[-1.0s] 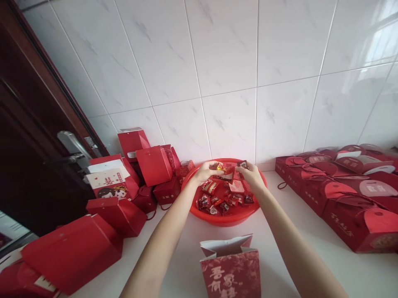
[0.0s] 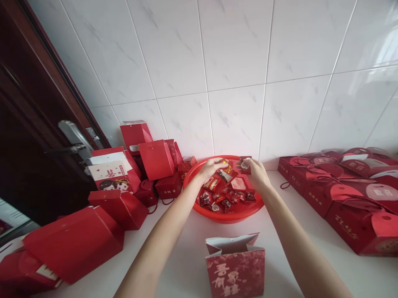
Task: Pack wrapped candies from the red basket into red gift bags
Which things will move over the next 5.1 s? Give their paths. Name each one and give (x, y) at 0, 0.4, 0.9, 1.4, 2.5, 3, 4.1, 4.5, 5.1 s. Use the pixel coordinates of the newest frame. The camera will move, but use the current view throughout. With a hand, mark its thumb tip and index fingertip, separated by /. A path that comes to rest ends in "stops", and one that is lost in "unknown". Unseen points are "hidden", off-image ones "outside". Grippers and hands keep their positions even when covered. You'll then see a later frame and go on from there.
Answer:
bunch of red and yellow wrapped candies: (244, 166) (234, 172) (238, 167) (239, 169) stops
left hand: (230, 164)/(229, 163) (234, 165)/(232, 168) (225, 192)/(223, 189) (233, 204)/(232, 191) (229, 166)/(229, 163) (227, 164)/(229, 162) (232, 184)/(231, 182) (235, 173)/(236, 176) (242, 173)/(234, 174)
right hand: (240, 159)/(240, 163) (227, 173)/(229, 175) (236, 162)/(236, 163) (237, 160)/(239, 160) (238, 163)/(240, 166) (238, 163)/(240, 166) (245, 162)/(244, 163) (244, 162)/(243, 164) (234, 163)/(237, 167)

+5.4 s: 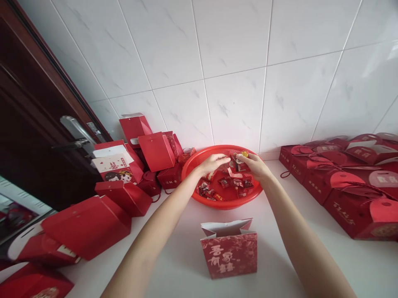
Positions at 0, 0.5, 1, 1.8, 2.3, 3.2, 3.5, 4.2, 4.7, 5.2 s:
bunch of red and yellow wrapped candies: (241, 161) (241, 160) (243, 159) (243, 160) (243, 159) (234, 154) (238, 163) (271, 196) (304, 228) (293, 252)
small handful of red wrapped candies: hidden hidden hidden hidden hidden (218, 159) (218, 166) (199, 207) (200, 219) (230, 216)
left hand: (232, 163)/(231, 165) (219, 198)/(218, 190) unknown
right hand: (234, 155)/(235, 157) (236, 155)/(235, 156) (237, 152)/(238, 154) (238, 153)/(239, 154) (237, 152)/(238, 154) (233, 143)/(230, 149) (236, 151)/(232, 157) unknown

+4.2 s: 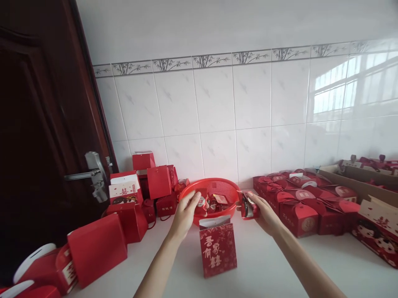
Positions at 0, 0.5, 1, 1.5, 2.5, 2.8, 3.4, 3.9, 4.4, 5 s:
red floral gift bag with Chinese characters: (218, 247) (218, 247) (218, 247) (219, 246) (224, 242) (221, 237) (220, 235) (221, 236) (221, 238) (224, 235)
bunch of red and yellow wrapped candies: (238, 198) (253, 212) (239, 209) (238, 201) (235, 212) (235, 203) (243, 196) (245, 208) (240, 202) (227, 195)
small handful of red wrapped candies: (201, 203) (201, 210) (217, 204) hidden hidden hidden hidden hidden hidden hidden
left hand: (202, 191)/(203, 203) (205, 202)/(204, 206) (225, 211)/(216, 209) (213, 223)/(217, 220) (223, 243)/(224, 215) (219, 223)/(220, 211) (219, 204)/(223, 205) (218, 213)/(226, 217) (212, 215)/(218, 217) (222, 218)/(224, 212)

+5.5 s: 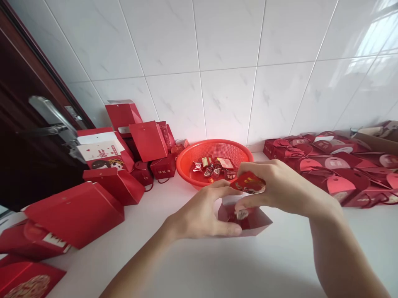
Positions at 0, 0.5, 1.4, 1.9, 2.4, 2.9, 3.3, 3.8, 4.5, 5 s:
red floral gift bag with Chinese characters: (245, 219) (245, 221) (236, 212) (232, 207) (225, 202) (231, 205) (232, 209) (222, 227) (217, 220) (219, 217)
bunch of red and yellow wrapped candies: (249, 183) (259, 163) (249, 174) (231, 190) (229, 208) (229, 208) hidden hidden hidden hidden
left hand: (243, 236)/(249, 195) (241, 249)/(249, 203) (230, 230)/(241, 197) (229, 220)/(234, 189) (225, 213)/(231, 180) (225, 218)/(237, 187) (228, 213)/(238, 211) (220, 262)/(221, 252) (224, 275)/(219, 250) unknown
right hand: (235, 199)/(252, 189) (260, 167)/(257, 160) (255, 181)/(250, 175) (236, 190)/(229, 186) (237, 190)/(226, 191) (241, 190)/(244, 189) (233, 190)/(247, 202) (223, 213)/(237, 228) (223, 206)/(239, 213) (222, 200)/(240, 205)

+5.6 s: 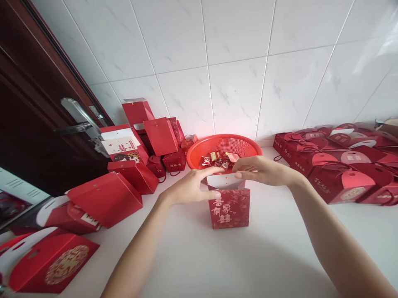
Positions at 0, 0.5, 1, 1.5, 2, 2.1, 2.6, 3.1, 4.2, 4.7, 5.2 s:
red floral gift bag with Chinese characters: (229, 204) (231, 200) (236, 200) (237, 186) (237, 188) (238, 189) (237, 196) (234, 196) (355, 227) hidden hidden
left hand: (220, 195)/(224, 170) (220, 169)/(219, 170) (224, 169)/(221, 171) (221, 163)/(223, 166) (224, 170)/(224, 160) (224, 171)/(226, 161) (227, 177)/(228, 172) (225, 179)/(229, 176) (234, 211)/(232, 214) (238, 216)/(235, 218) (235, 218)/(235, 218)
right hand: (234, 177)/(234, 178) (237, 175)/(237, 175) (239, 174)/(239, 175) (240, 161)/(247, 166) (241, 168)/(245, 170) (241, 169)/(241, 170) (237, 175)/(241, 175) (240, 182)/(246, 184) outside/(397, 214) unknown

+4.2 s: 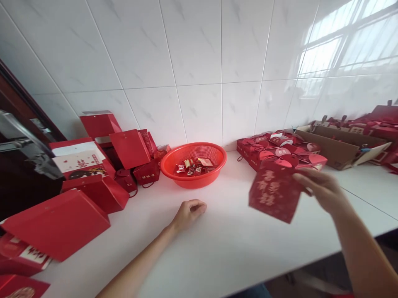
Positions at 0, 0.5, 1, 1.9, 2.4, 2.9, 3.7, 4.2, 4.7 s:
plain red gift bag with a window: (99, 194) (99, 194) (99, 194) (108, 197) (138, 186) (200, 201) (193, 208) (191, 212) (190, 212)
flat pink candy packet: (205, 162) (205, 162) (205, 162) (205, 162) (205, 162) (205, 162) (205, 162) (196, 158) (188, 154)
left hand: (206, 206)/(206, 210) (210, 210)/(209, 213) (208, 213)/(210, 214) (106, 177)/(97, 182) (114, 181)/(118, 184) (183, 182)/(189, 184) (196, 167)/(197, 169) unknown

